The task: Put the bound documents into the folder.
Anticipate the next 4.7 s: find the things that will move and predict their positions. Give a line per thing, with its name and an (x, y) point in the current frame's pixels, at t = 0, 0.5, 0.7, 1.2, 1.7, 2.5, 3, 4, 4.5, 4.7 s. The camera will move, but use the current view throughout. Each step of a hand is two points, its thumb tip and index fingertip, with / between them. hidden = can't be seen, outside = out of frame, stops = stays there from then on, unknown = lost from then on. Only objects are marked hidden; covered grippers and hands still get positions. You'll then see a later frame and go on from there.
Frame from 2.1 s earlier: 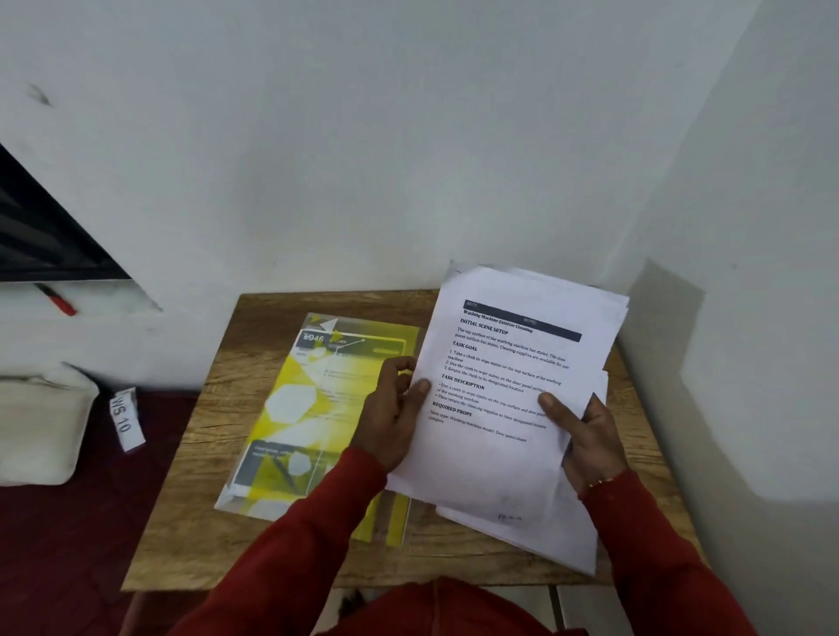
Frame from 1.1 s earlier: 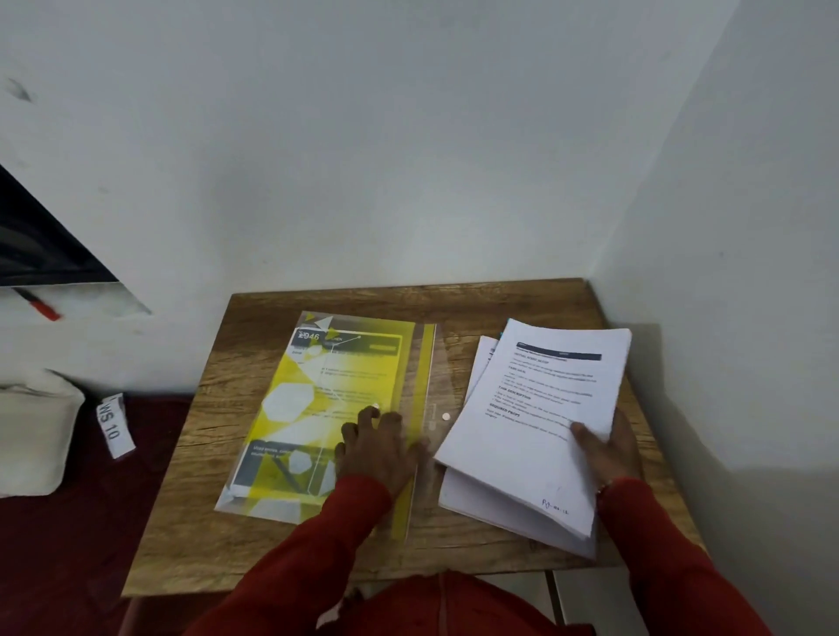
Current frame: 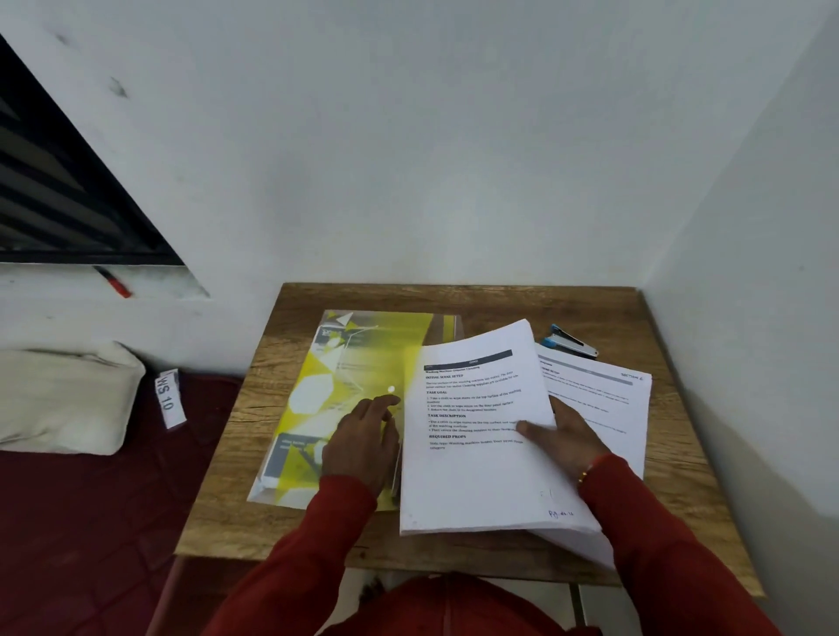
printed document with dark header bar: (482, 430) (441, 409) (424, 408) (366, 431) (349, 412) stops
printed document with grey header bar: (603, 426) (603, 426) (603, 426) (603, 426) (603, 426) (603, 426) (551, 454) (562, 381) (503, 382) (463, 391)
yellow translucent plastic folder: (351, 407) (345, 402) (339, 409) (364, 425) (360, 416) (358, 408) (358, 408) (358, 408) (355, 403) (351, 403)
left hand: (389, 422)/(396, 400) (376, 436)/(384, 416) (375, 446)/(384, 424) (320, 420)/(302, 410) (303, 426)/(290, 417) (437, 438)/(448, 418) (498, 425)/(497, 412) (425, 436)/(407, 409) (403, 426)/(404, 397) (398, 419)/(400, 387)
right hand: (517, 421)/(519, 397) (474, 396)/(481, 374) (454, 396)/(465, 376) (414, 413)/(423, 393) (409, 402)/(411, 391) (576, 413)/(616, 404) (582, 441)/(597, 429) (577, 410)/(585, 398) (518, 405)/(521, 395) (487, 408)/(489, 396)

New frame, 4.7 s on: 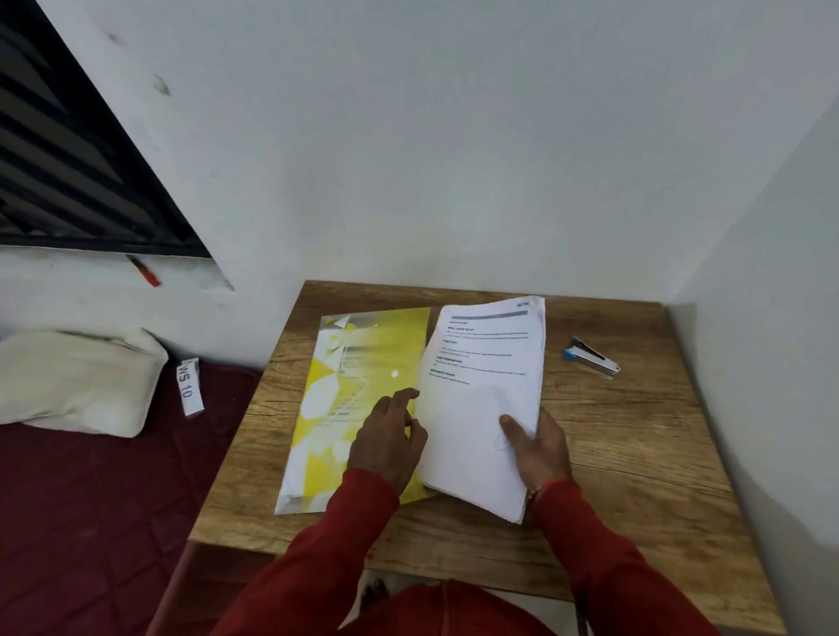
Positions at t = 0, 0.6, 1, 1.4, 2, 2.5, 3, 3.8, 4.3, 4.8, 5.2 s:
printed document with grey header bar: (482, 400) (381, 401) (377, 407) (368, 415) (365, 405) (364, 406) (388, 417) (409, 463) stops
yellow translucent plastic folder: (367, 404) (362, 412) (376, 417) (376, 411) (373, 411) (370, 408) (399, 420) (413, 458) stops
left hand: (414, 423)/(417, 391) (413, 435)/(414, 406) (307, 405)/(297, 401) (311, 404)/(300, 398) (315, 408)/(299, 396) (330, 412)/(307, 387) (370, 435)/(348, 432) (417, 445)/(410, 408) (409, 432)/(410, 408) (401, 431)/(401, 415) (392, 431)/(396, 412)
right hand: (503, 417)/(506, 405) (412, 400)/(412, 394) (432, 402)/(436, 386) (423, 408)/(415, 394) (418, 406)/(411, 387) (417, 384)/(423, 364) (421, 433)/(425, 412) (453, 390)/(456, 354) (429, 354)/(433, 354) (422, 410)/(423, 410) (423, 418)/(422, 409)

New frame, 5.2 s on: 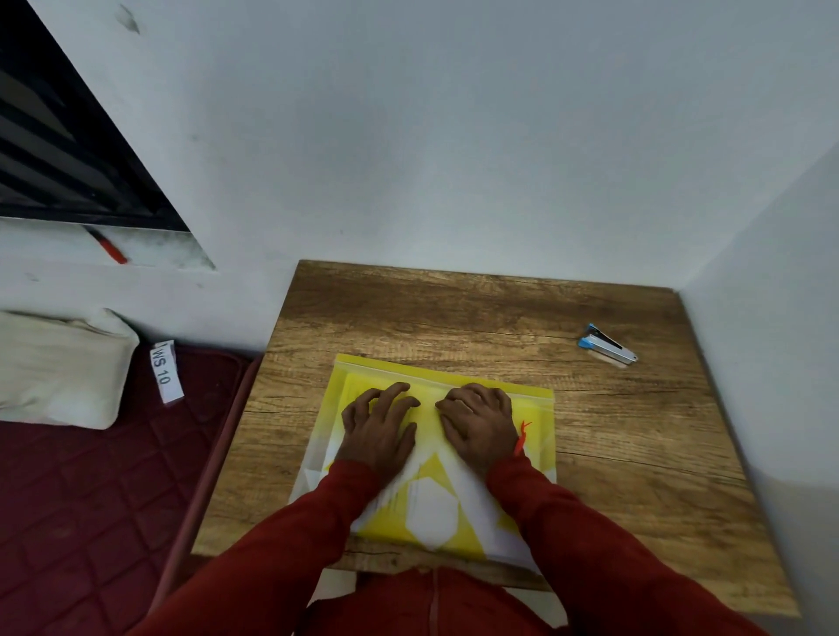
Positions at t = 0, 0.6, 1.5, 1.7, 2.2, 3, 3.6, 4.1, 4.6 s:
printed document with grey header bar: (433, 466) (433, 466) (433, 466) (433, 466) (416, 428) (361, 358) stops
yellow translucent plastic folder: (433, 459) (432, 459) (433, 460) (433, 459) (419, 427) (364, 358) stops
small blue and silver stapler: (607, 346) (607, 346) (607, 346) (607, 346) (607, 346) (607, 346) (607, 342) (485, 303) (460, 287)
left hand: (411, 428)/(412, 407) (410, 430)/(408, 403) (411, 417)/(388, 377) (413, 418)/(386, 377) (379, 450)/(389, 396) (357, 406)/(345, 368) (347, 401)/(338, 362) stops
right hand: (444, 413)/(441, 404) (443, 416)/(440, 402) (470, 430)/(491, 388) (474, 428)/(490, 389) (459, 451)/(457, 429) (372, 411)/(382, 367) (558, 347)/(581, 323) (441, 323)/(457, 291) (461, 308)/(452, 267)

